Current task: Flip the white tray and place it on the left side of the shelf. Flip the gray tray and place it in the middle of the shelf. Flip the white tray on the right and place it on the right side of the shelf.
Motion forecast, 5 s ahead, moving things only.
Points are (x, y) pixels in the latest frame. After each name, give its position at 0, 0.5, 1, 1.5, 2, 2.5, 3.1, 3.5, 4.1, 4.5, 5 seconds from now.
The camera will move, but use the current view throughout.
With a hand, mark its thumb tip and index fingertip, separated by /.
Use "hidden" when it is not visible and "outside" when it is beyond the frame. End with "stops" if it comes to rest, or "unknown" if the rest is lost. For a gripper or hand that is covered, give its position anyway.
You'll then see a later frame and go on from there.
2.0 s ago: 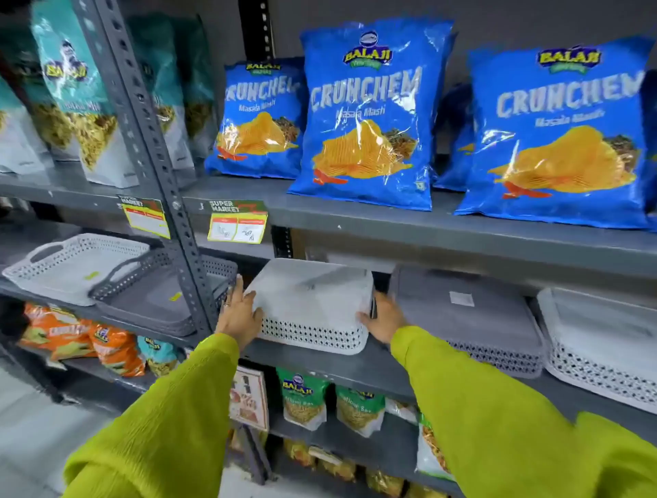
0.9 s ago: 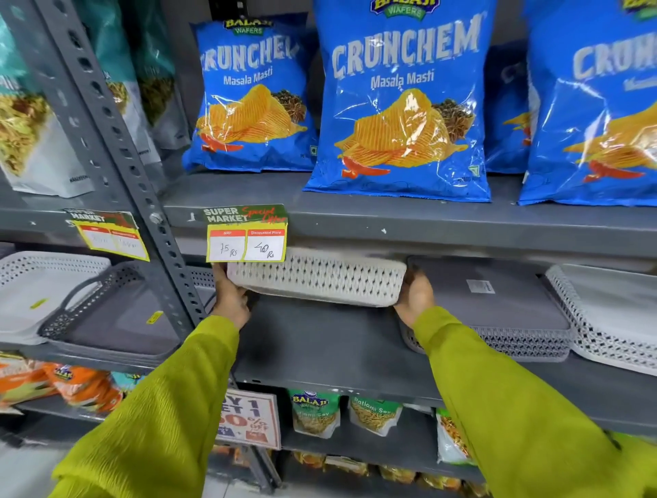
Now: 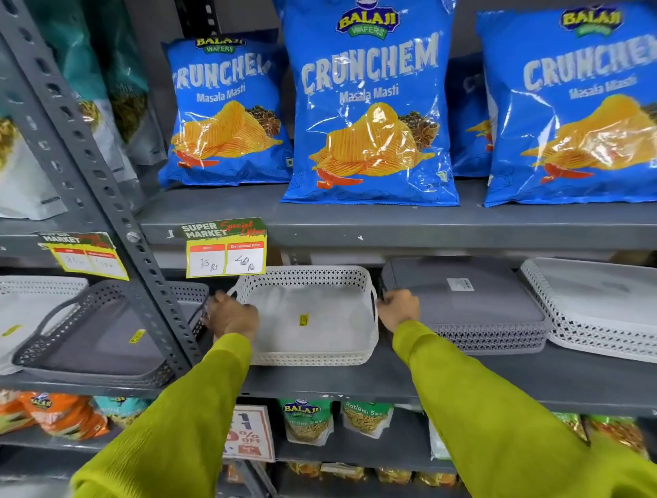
white perforated plastic tray: (303, 316) (285, 314) stops
gray perforated plastic tray: (464, 303) (458, 304) (460, 305) (471, 279) (471, 319) (462, 322) (473, 321) (483, 321) stops
white perforated plastic tray: (601, 306) (601, 306) (601, 306) (601, 306) (601, 306) (601, 306) (599, 309) (559, 308) (557, 303) (560, 294) (560, 291)
left hand: (244, 310)/(217, 300) (427, 302)/(418, 297) (432, 293)/(414, 303) (383, 268)/(399, 270) (400, 313)/(401, 309) (393, 315)/(390, 301) (423, 302)/(424, 284) (587, 293)/(578, 290) (592, 268)/(563, 288) (610, 266)/(598, 272) (594, 260)/(581, 268)
right hand: (380, 303)/(381, 307) (501, 306)/(521, 297) (530, 330)/(535, 319) (588, 269)/(568, 279) (561, 304)/(552, 303) (532, 311)/(520, 308) (562, 286)/(560, 279) outside outside outside outside

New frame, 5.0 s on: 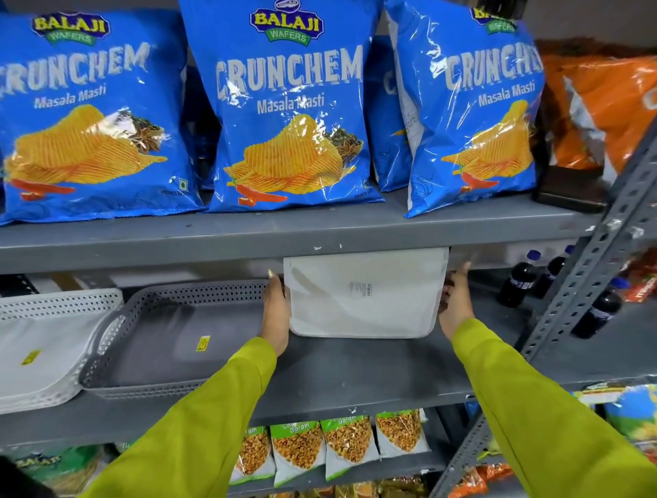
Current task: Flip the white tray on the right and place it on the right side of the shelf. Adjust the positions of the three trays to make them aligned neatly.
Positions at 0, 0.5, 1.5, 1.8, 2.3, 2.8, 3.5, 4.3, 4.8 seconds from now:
white perforated plastic tray: (29, 351) (29, 351) (19, 353) (23, 353) (29, 355) (30, 355) (31, 356) (25, 367) (24, 370)
gray perforated plastic tray: (190, 339) (190, 339) (190, 339) (189, 338) (183, 338) (182, 339) (181, 339) (180, 350) (180, 356)
white perforated plastic tray: (365, 292) (367, 315) (367, 322) (360, 323) (354, 322) (355, 322) (355, 324) (357, 331) (361, 334)
left hand: (272, 267)/(294, 274) (299, 331)/(303, 319) (102, 356)/(57, 340) (93, 364)/(83, 357) (90, 358)/(83, 358) (90, 366)/(85, 360) (87, 364)/(85, 358) (80, 376)/(78, 370) (77, 384)/(75, 378)
right hand: (464, 262)/(434, 272) (423, 311)/(420, 315) (247, 349)/(273, 332) (266, 350)/(277, 330) (264, 347)/(275, 333) (266, 345)/(281, 342) (266, 344)/(281, 344) (269, 355)/(282, 354) (271, 359)/(284, 361)

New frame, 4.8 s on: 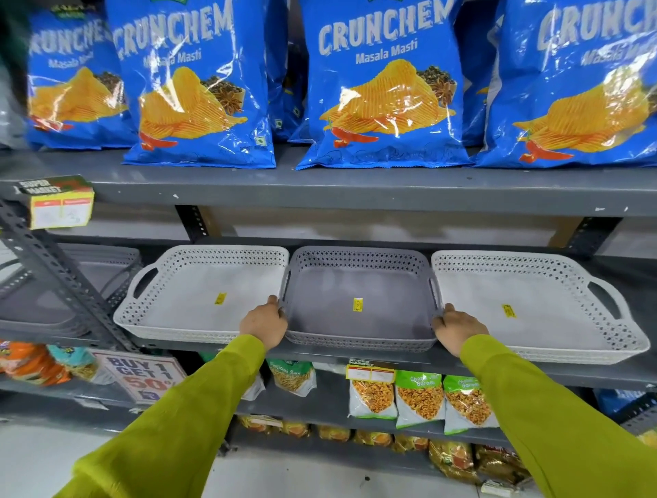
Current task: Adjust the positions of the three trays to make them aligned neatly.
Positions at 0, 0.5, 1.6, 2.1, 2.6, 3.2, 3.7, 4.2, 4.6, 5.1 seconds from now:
left hand: (280, 309)/(273, 305) (278, 309)/(271, 304) (278, 307)/(271, 304) (277, 309)/(270, 306) (278, 309)/(271, 304) (279, 308)/(272, 302) (278, 311)/(273, 302) (282, 316)/(271, 285) stops
right hand: (438, 316)/(446, 319) (435, 318)/(444, 323) (436, 316)/(445, 318) (436, 317)/(445, 321) (438, 317)/(447, 320) (437, 317)/(447, 321) (436, 321)/(447, 313) (433, 325)/(452, 292) (430, 326)/(446, 285) (432, 328)/(446, 287)

